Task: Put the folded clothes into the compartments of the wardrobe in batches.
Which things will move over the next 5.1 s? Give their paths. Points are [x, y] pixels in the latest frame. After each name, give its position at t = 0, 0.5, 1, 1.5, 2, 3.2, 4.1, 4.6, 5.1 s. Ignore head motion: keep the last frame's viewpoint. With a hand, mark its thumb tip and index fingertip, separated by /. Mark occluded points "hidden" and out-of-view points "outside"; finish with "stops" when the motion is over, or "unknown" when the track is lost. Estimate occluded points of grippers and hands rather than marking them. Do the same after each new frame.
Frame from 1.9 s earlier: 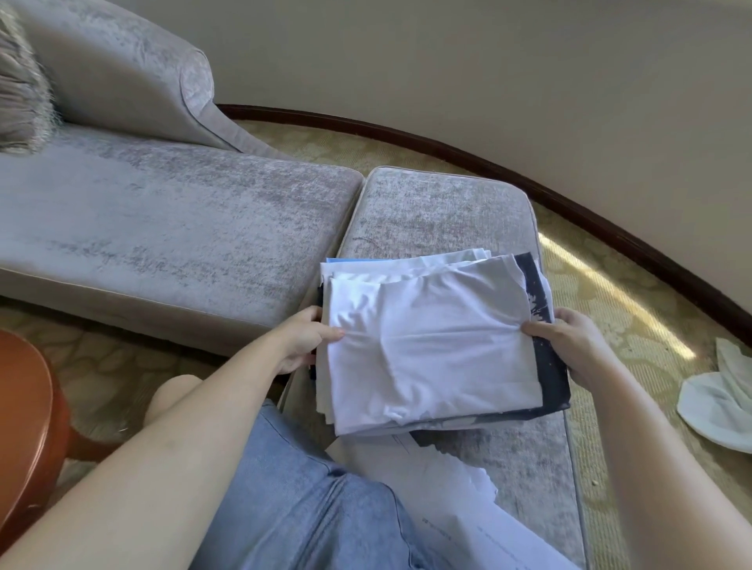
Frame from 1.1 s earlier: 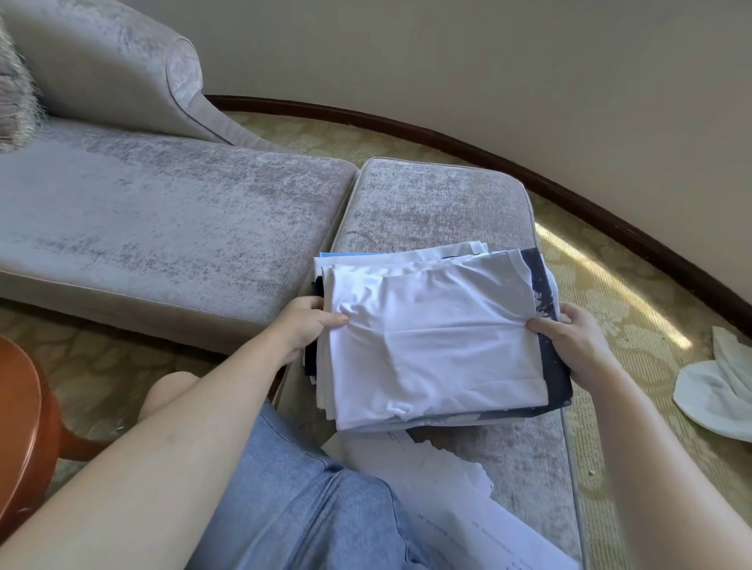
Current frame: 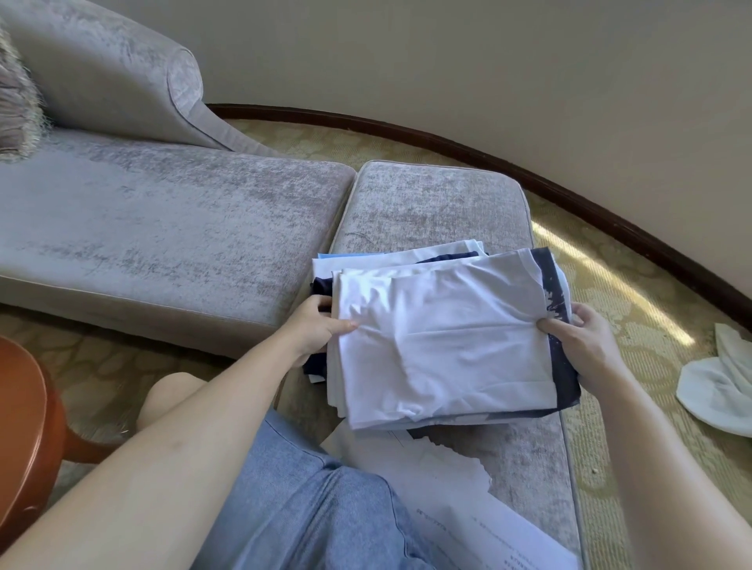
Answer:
white-topped stack of folded clothes: [452, 337] [434, 302] [414, 331] [416, 329] [377, 265] outside hidden hidden hidden
left hand: [358, 325]/[340, 306] [316, 281]/[317, 258] [316, 318]/[321, 309] [315, 329]/[312, 300] [259, 250]/[256, 217] outside unknown
right hand: [537, 322]/[546, 309] [536, 271]/[552, 247] [500, 314]/[505, 312] [500, 310]/[508, 302] [482, 236]/[485, 223] outside unknown

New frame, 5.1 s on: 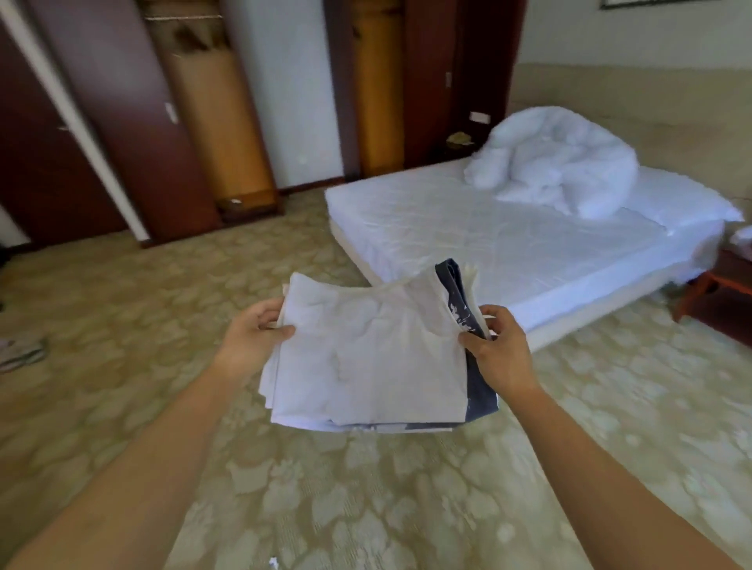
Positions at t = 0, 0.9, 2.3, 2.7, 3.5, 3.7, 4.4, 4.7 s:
white-topped stack of folded clothes: [378, 355] [263, 148] [209, 63] [198, 36] outside outside stops
left hand: [293, 332]/[293, 305] [227, 144]/[225, 134] [187, 59]/[186, 53] [177, 26]/[175, 19] outside outside outside outside
right hand: [462, 333]/[473, 313] [298, 141]/[302, 135] [227, 57]/[228, 53] [216, 28]/[215, 23] outside outside outside outside

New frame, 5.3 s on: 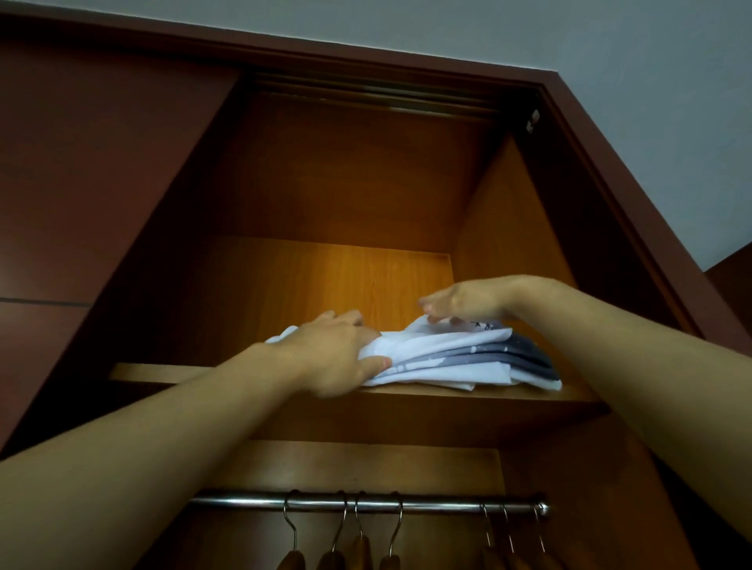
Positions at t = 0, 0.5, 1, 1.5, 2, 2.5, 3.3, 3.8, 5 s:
white-topped stack of folded clothes: [417, 355] [411, 358] [403, 358] [409, 366] [362, 413] hidden hidden hidden hidden
left hand: [391, 358]/[382, 332] [390, 373]/[387, 327] [364, 348]/[349, 355] [371, 358]/[356, 340] outside unknown
right hand: [419, 309]/[415, 305] [427, 281]/[428, 312] [432, 343]/[448, 347] [430, 375]/[439, 351] unknown

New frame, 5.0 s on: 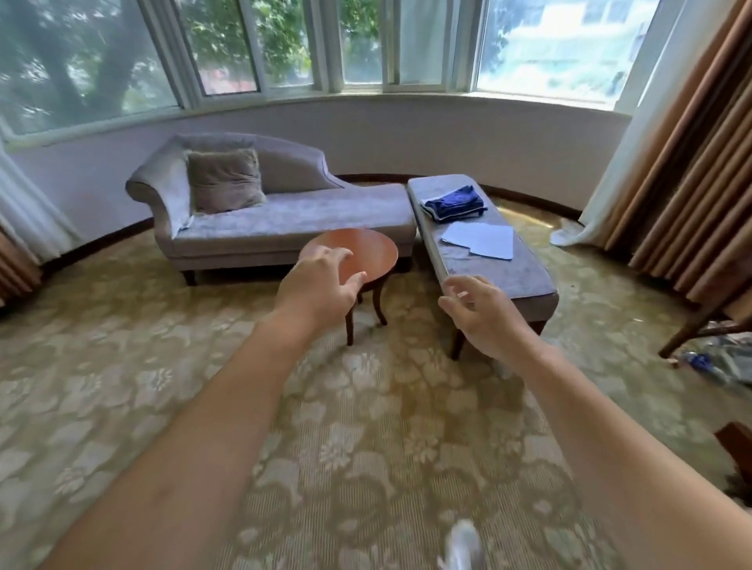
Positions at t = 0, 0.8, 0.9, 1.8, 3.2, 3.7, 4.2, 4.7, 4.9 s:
left hand: [363, 272]/[348, 250] [409, 129]/[401, 125] [410, 122]/[403, 119] [420, 173]/[414, 177] [443, 205]/[426, 202] [439, 205]/[431, 205] stops
right hand: [437, 294]/[440, 279] [444, 140]/[445, 140] [442, 131]/[443, 131] [439, 168]/[440, 170] [470, 194]/[471, 196] stops

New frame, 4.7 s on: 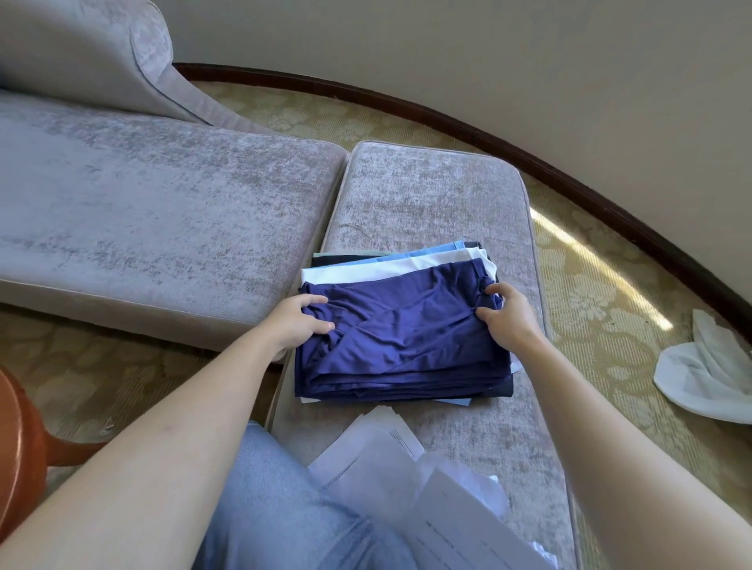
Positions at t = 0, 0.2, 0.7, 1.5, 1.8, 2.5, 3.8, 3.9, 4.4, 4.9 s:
navy-topped stack of folded clothes: [402, 324] [402, 337] [399, 334] [366, 342] [366, 342] [361, 343] [335, 350] stops
left hand: [332, 331]/[331, 302] [328, 344]/[328, 318] [325, 342]/[326, 317] [290, 347]/[289, 315] [291, 347]/[292, 317] [284, 347]/[285, 315] [260, 352]/[260, 319] [261, 351]/[256, 313] [252, 346]/[239, 315] [256, 350]/[261, 325]
right hand: [479, 307]/[485, 288] [479, 320]/[485, 301] [475, 316]/[486, 293] [446, 327]/[447, 303] [445, 322]/[436, 306] [446, 324]/[430, 319] [422, 309]/[439, 307] [424, 312]/[446, 305] [413, 321]/[421, 328] [410, 321]/[422, 312]

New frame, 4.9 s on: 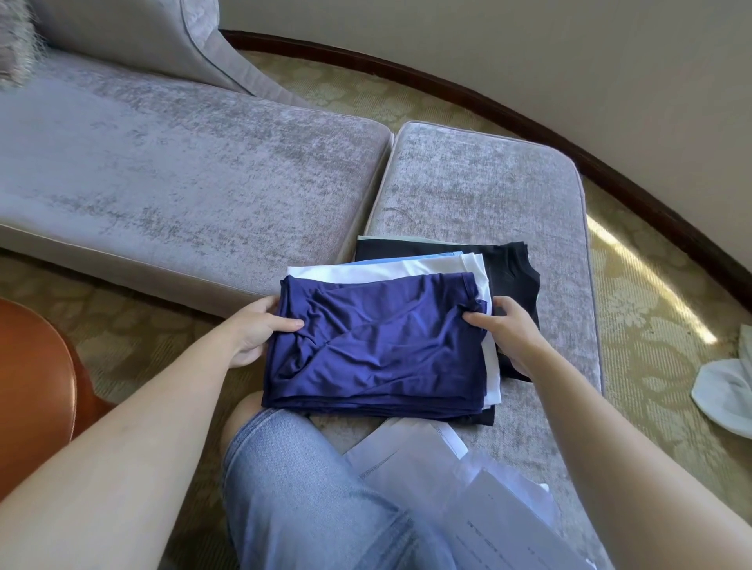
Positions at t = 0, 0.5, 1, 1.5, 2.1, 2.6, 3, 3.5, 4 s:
navy-topped stack of folded clothes: [380, 337] [384, 338] [386, 338] [389, 298] [346, 266] [416, 292] [414, 329] [415, 328] [411, 299]
left hand: [302, 331]/[305, 305] [307, 322]/[317, 321] [307, 323]/[309, 291] [294, 286]/[290, 243] [224, 260]/[209, 207] [321, 279]/[313, 246] [332, 318]/[329, 287] [332, 319]/[331, 287] [318, 285]/[305, 234]
right hand: [462, 316]/[473, 307] [474, 319]/[483, 304] [471, 317]/[479, 306] [489, 287]/[498, 269] [457, 242]/[480, 215] [510, 267]/[522, 252] [498, 312]/[514, 301] [494, 312]/[497, 310] [498, 278]/[521, 250]

